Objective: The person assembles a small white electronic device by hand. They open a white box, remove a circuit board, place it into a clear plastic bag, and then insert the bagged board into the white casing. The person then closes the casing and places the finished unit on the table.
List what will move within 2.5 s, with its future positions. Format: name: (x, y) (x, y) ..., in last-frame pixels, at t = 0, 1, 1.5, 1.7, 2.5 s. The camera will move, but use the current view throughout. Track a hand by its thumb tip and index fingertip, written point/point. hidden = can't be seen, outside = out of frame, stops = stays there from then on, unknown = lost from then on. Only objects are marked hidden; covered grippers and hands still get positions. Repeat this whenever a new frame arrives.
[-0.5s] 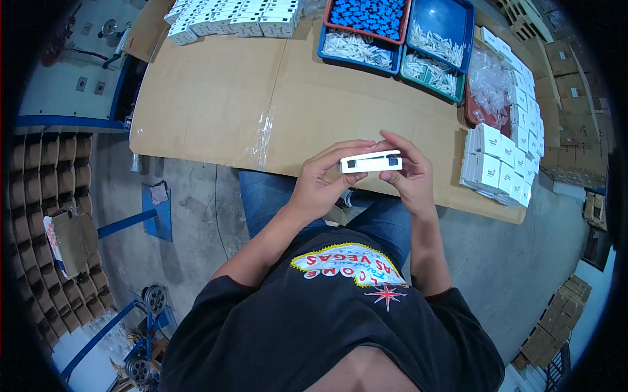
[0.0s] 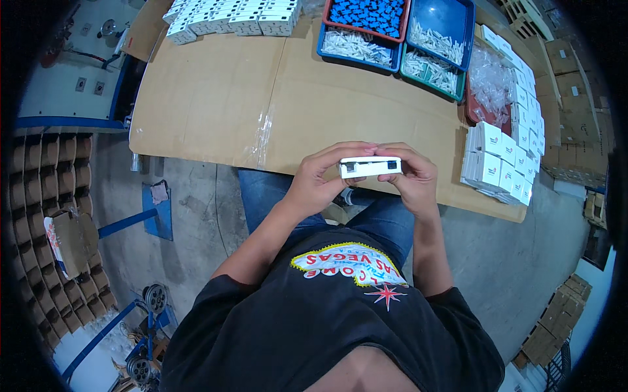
white square plastic device casing: (370, 167) (363, 158) (378, 146) (381, 146) (361, 133)
left hand: (359, 179)/(371, 152) (351, 151)/(358, 145) (354, 156)/(364, 140) (356, 160)/(352, 135) (343, 152)/(353, 159)
right hand: (376, 178)/(378, 154) (372, 153)/(381, 129) (363, 156)/(380, 129) (390, 142)/(381, 123) (372, 139)/(373, 127)

